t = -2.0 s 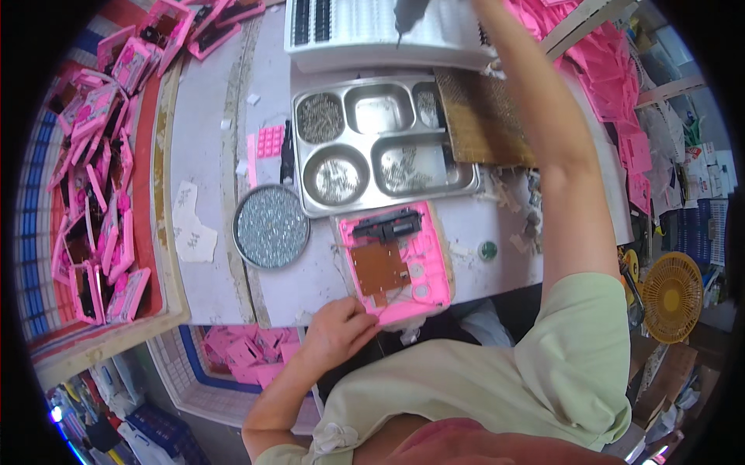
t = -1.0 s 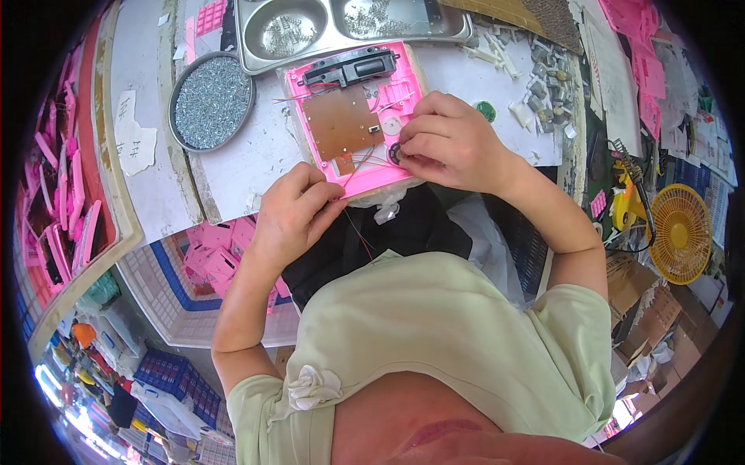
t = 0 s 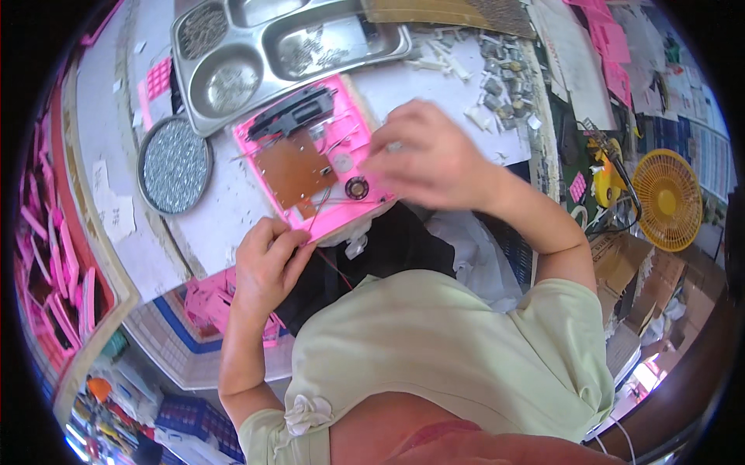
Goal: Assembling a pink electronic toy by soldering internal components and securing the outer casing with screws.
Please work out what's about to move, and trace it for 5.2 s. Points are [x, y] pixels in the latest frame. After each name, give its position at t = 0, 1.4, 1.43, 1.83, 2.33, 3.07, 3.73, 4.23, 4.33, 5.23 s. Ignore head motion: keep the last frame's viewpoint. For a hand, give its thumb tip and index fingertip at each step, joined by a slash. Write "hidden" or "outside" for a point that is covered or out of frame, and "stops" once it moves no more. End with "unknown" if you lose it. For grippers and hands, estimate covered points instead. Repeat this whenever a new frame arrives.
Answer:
white plastic latch: hidden [404, 108] [399, 113] [402, 166] [450, 113] [355, 159] [349, 158] [361, 169] stops
small metal spring: hidden [343, 108] [342, 115] [357, 167] [413, 110] [330, 167] hidden hidden hidden hidden
small silver motor: hidden hidden hidden hidden hidden hidden hidden [504, 111] [502, 111] [480, 105]
left hand: [312, 246]/[303, 236] [329, 108]/[344, 103] [326, 117]/[344, 113] [344, 157]/[357, 175] [353, 134]/[341, 132] [316, 165]/[316, 158] [319, 163]/[315, 159] [324, 182]/[324, 177] [323, 183]/[323, 177] outside
right hand: [395, 165]/[380, 151] [407, 129]/[399, 93] [403, 138]/[393, 103] [407, 165]/[386, 136] [457, 122]/[436, 99] [378, 161]/[363, 148] [371, 167]/[354, 156] [494, 112]/[497, 95] [495, 111]/[499, 97] [469, 129]/[474, 85]

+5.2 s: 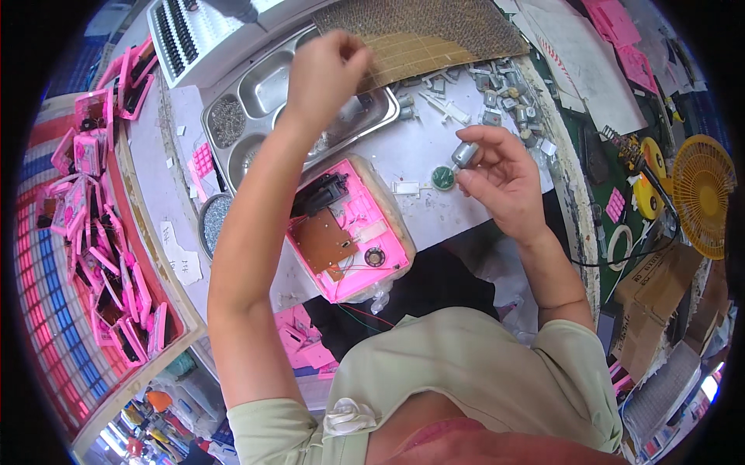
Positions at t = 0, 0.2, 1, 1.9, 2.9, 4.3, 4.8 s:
small silver motor: [466, 153] [467, 162] [470, 181] [459, 167] [387, 247] [410, 234] [371, 202]
small white motor cam: hidden hidden hidden hidden [389, 263] [395, 235] [360, 207]
left hand: [369, 51]/[359, 52] [372, 33]/[353, 33] [363, 31]/[359, 28] [343, 223]/[341, 213] [378, 270]/[364, 249] [355, 229]/[349, 216] [351, 247]/[345, 240]
right hand: [458, 180]/[455, 134] [462, 186]/[460, 142] [466, 203]/[460, 162] [468, 181]/[453, 159] [393, 268]/[367, 235] [416, 247]/[398, 226] [378, 210]/[366, 192]

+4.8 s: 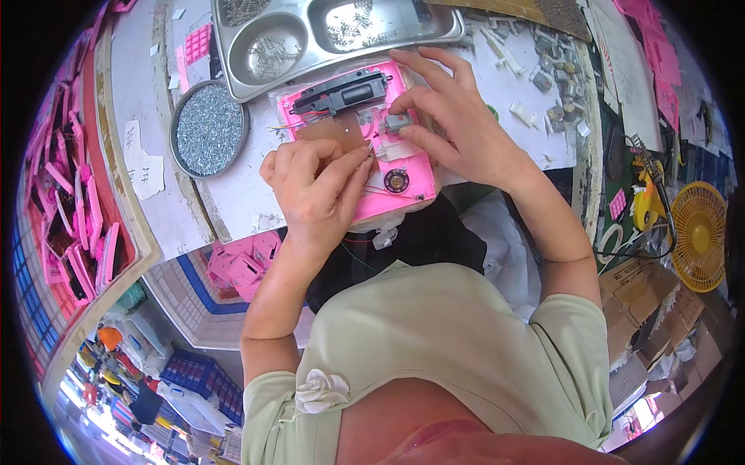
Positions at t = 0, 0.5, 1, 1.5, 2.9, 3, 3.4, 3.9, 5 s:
yellow and purple wire pair: [291, 126] [291, 126] [291, 126] [291, 126] [393, 104] [392, 106] [389, 111] [386, 111] hidden
left hand: [364, 167]/[363, 156] [377, 148]/[372, 143] [387, 150]/[379, 139] [390, 174]/[402, 159] [330, 157]/[320, 137] [333, 149]/[324, 135] [358, 121]/[354, 115] [335, 132]/[331, 125] [295, 134]/[291, 116]
right hand: [409, 130]/[401, 106] [410, 124]/[401, 101] [402, 138]/[402, 123] [434, 164]/[434, 155] [403, 114]/[403, 102] [400, 118]/[397, 105] [388, 121]/[391, 110] [400, 117]/[407, 107] [365, 122]/[367, 111]

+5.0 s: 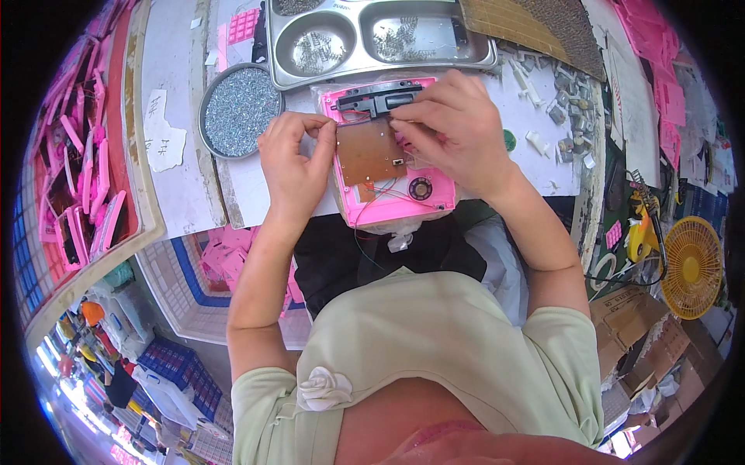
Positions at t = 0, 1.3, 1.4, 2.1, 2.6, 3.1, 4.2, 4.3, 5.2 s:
black soldering iron: [652, 216] [652, 216] [658, 226] [534, 193] [507, 187] [509, 196] [511, 186] [508, 185] [496, 187]
left hand: [327, 131]/[327, 113] [413, 136]/[412, 128] [414, 132]/[413, 124] [414, 138]/[412, 132] [413, 138]/[411, 132] [412, 140]/[410, 132] [406, 128]/[415, 120] [407, 128]/[416, 120] [413, 132]/[417, 126]
right hand: [400, 129]/[405, 119] [653, 255]/[649, 249] [660, 248]/[655, 245] [512, 203]/[531, 185] [489, 193]/[501, 172] [490, 196]/[505, 177] [495, 186]/[512, 167] [493, 187]/[509, 165] [481, 185]/[495, 169]

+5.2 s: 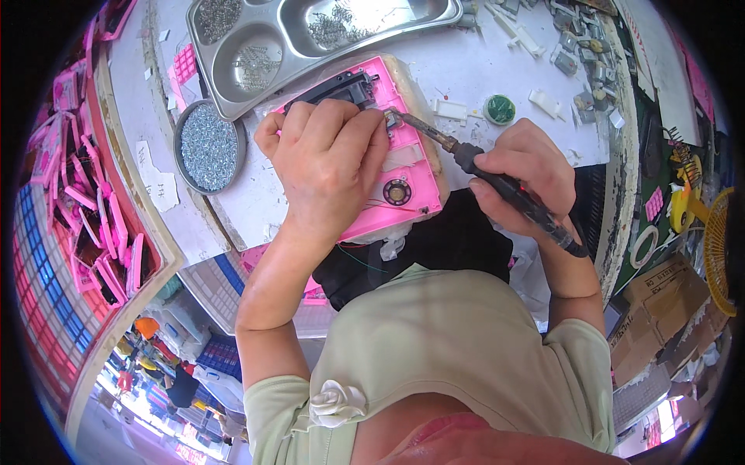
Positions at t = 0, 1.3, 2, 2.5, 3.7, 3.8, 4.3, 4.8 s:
black soldering iron: [491, 176] [508, 180] [503, 155] [482, 110] [341, 119] [343, 118] [396, 85] [485, 115]
yellow and purple wire pair: [387, 120] hidden [364, 133] stops
red and blue wire pair: hidden hidden [306, 144] [327, 122] hidden hidden [335, 120] [341, 116]
left hand: [378, 125]/[377, 119] [381, 131]/[376, 110] [298, 156]/[294, 149] [328, 131]/[315, 129] [316, 128]/[320, 115] [316, 124]/[320, 111] [336, 131]/[330, 128] [337, 132]/[326, 131]
right hand: [472, 176]/[481, 157] [487, 178]/[499, 161] [482, 162]/[499, 135] [433, 145]/[436, 87] [337, 148]/[270, 138] [331, 144]/[271, 138] [361, 122]/[324, 73] [442, 148]/[440, 106]

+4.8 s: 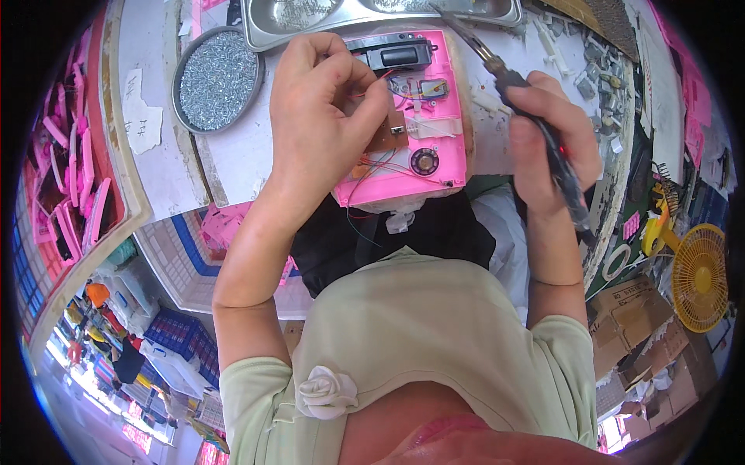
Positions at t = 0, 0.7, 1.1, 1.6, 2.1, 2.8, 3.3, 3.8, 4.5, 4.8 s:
black soldering iron: [530, 110] [483, 150] [483, 148] [482, 150] [480, 149] [488, 154] [490, 143] [482, 138] [509, 149] [532, 150]
red and blue wire pair: [385, 74] [382, 75] [381, 74] [381, 75] [381, 75] [381, 75] [373, 80] stops
right hand: [491, 127]/[509, 89] [463, 149]/[466, 132] [460, 146]/[463, 132] [462, 148]/[461, 134] [462, 147]/[459, 133] [471, 153]/[462, 138] [473, 144]/[468, 126] [467, 140]/[460, 123] [489, 148]/[493, 130] [512, 150]/[522, 129]

